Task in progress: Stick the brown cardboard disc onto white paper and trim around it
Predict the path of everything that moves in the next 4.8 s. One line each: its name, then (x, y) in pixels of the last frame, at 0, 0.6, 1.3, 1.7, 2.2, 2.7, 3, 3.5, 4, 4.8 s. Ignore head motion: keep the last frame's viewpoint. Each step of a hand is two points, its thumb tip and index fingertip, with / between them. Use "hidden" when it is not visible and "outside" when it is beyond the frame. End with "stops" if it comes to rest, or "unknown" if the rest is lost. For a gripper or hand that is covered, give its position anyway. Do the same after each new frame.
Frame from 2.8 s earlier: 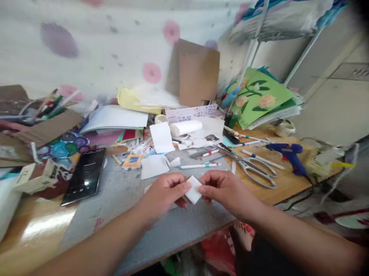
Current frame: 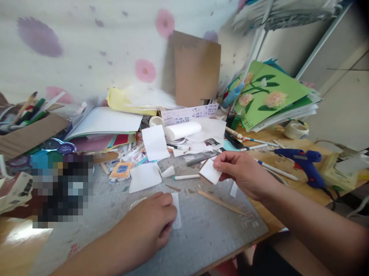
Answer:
brown cardboard disc with white backing: (211, 171) (206, 181) (175, 196) (171, 193) (169, 197) (180, 209) (180, 204) (179, 207) (181, 207) (182, 205)
white paper square: (174, 210) (171, 206) (176, 202) (173, 196) (169, 194) (182, 210) (182, 205) (181, 205) (181, 203) (181, 201)
left hand: (167, 225)/(169, 232) (168, 211)/(165, 218) (168, 189)/(169, 187) (161, 182)/(169, 188) (173, 194)/(174, 182) (181, 208)/(178, 193) (183, 204)/(184, 205) (177, 200)/(180, 206) (177, 204)/(178, 210) (173, 199)/(167, 221)
right hand: (212, 166)/(216, 170) (208, 173)/(213, 177) (190, 209)/(181, 208) (181, 206)/(176, 205) (176, 227)/(173, 213) (180, 204)/(188, 204) (180, 202)/(184, 199) (180, 199)/(182, 196) (188, 198)/(191, 194) (188, 198)/(194, 197)

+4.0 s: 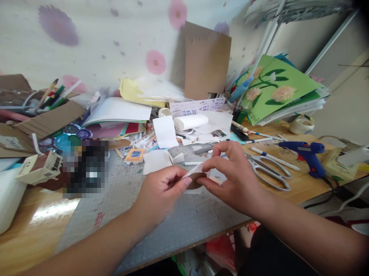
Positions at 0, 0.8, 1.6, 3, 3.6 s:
brown cardboard disc with white backing: (195, 181) (196, 179) (195, 183) (192, 181) (185, 175)
white paper square: (194, 179) (195, 177) (192, 184) (190, 180) (185, 175)
left hand: (192, 178)/(192, 184) (189, 173)/(183, 191) (191, 184)/(185, 188) (196, 177)/(196, 168) (191, 170)/(190, 164)
right hand: (201, 174)/(204, 170) (201, 174)/(206, 174) (200, 183)/(203, 180) (196, 180)/(200, 176) (212, 166)/(209, 163)

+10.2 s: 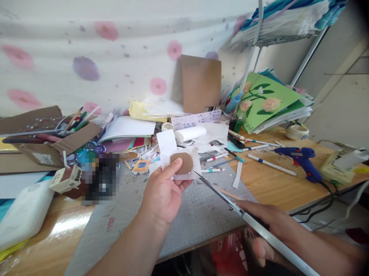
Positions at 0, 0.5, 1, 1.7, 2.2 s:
brown cardboard disc with white backing: (182, 163) (178, 164) (213, 183) (218, 203) (165, 156)
white paper square: (183, 164) (179, 165) (211, 182) (215, 207) (167, 158)
large silver scissors: (245, 217) (246, 215) (244, 164) (234, 175) (240, 222)
left hand: (183, 159)/(178, 153) (179, 161)/(174, 153) (214, 177)/(209, 166) (223, 205)/(223, 204) (173, 155)/(171, 147)
right hand: (247, 250)/(222, 209) (263, 269)/(231, 208) (225, 185)/(224, 160) (224, 194)/(219, 173) (262, 270)/(228, 213)

